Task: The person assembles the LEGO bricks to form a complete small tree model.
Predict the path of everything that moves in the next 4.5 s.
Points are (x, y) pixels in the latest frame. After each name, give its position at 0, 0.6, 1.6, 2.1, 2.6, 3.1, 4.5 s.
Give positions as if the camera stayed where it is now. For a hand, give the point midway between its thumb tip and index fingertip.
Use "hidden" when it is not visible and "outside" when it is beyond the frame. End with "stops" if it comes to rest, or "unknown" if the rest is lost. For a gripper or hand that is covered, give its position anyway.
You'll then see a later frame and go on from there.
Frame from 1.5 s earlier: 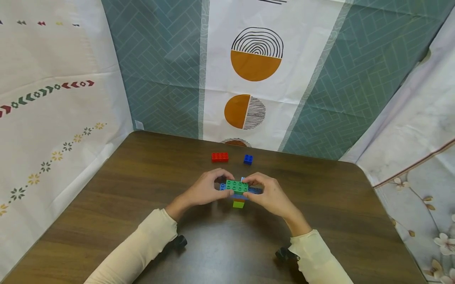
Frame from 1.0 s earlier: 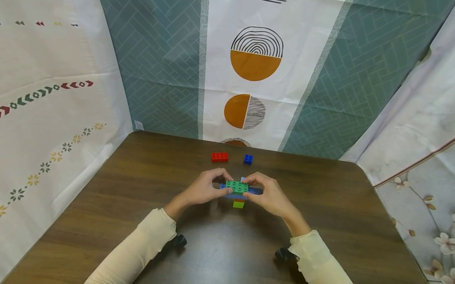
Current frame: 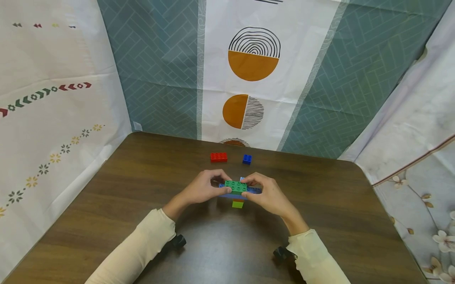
green LEGO brick: (236, 187) (235, 188) (234, 188) (233, 189) (231, 190) stops
small pale blue LEGO brick: (242, 179) (242, 179) (242, 179) (242, 179) (242, 179) (244, 181) (255, 178)
right hand: (240, 189) (239, 190) (238, 190) (249, 178) (247, 174) (244, 182) (256, 179)

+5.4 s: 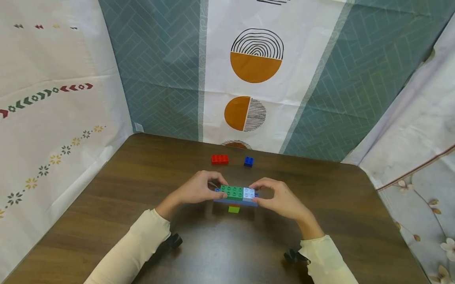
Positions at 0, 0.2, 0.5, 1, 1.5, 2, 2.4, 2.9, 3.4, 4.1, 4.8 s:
left hand: (224, 193) (224, 193) (224, 193) (225, 193) (226, 193) (227, 190) (220, 181) (216, 168) (213, 161) (216, 157) (214, 160)

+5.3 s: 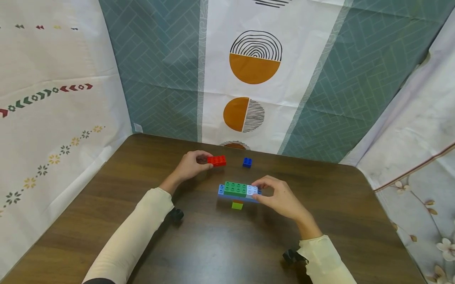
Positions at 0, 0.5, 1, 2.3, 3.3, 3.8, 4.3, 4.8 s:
red LEGO brick: (217, 161) (225, 167) (240, 183) stops
left hand: (210, 162) (218, 168) (232, 182) (234, 185) stops
right hand: (250, 192) (249, 191) (249, 191) (247, 188) (247, 189) (247, 189) (247, 189) (252, 180)

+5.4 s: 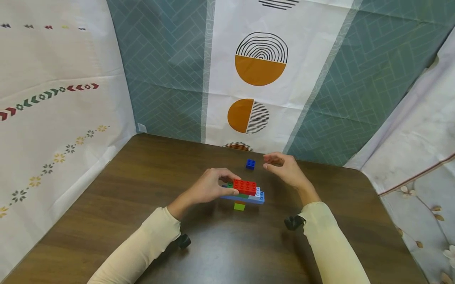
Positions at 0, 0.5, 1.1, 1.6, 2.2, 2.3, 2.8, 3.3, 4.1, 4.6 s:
small dark blue LEGO brick: (250, 164) (250, 164) (251, 164) (253, 165) (259, 164) (257, 164) (253, 169) (247, 177) (246, 183) (246, 183)
left hand: (237, 188) (238, 188) (238, 187) (238, 187) (237, 188) (238, 188) (238, 188) (237, 188) (238, 187) (244, 182)
right hand: (261, 162) (258, 159) (252, 162) (253, 165) (259, 165) (258, 165) (254, 170) (248, 180) (246, 185) (246, 185)

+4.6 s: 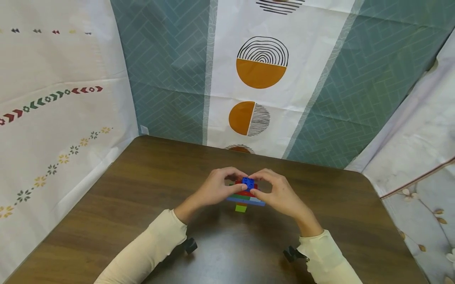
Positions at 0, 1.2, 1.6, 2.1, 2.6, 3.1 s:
green LEGO brick: (242, 197) (242, 197) (242, 194) (242, 185) (243, 183) hidden
LEGO tree base with long blue brick and lime trunk: (242, 203) (242, 202) (242, 200) (243, 195) (245, 194) hidden
small pale blue LEGO brick: (254, 199) (253, 199) (253, 196) (253, 187) (253, 184) hidden
red LEGO brick: (245, 192) (245, 192) (246, 188) (247, 178) (248, 176) hidden
small dark blue LEGO brick: (247, 184) (247, 184) (247, 180) (247, 171) (248, 170) hidden
left hand: (245, 183) (244, 185) (244, 180) (241, 175) (242, 173) unknown
right hand: (247, 187) (246, 187) (247, 183) (250, 176) (250, 176) unknown

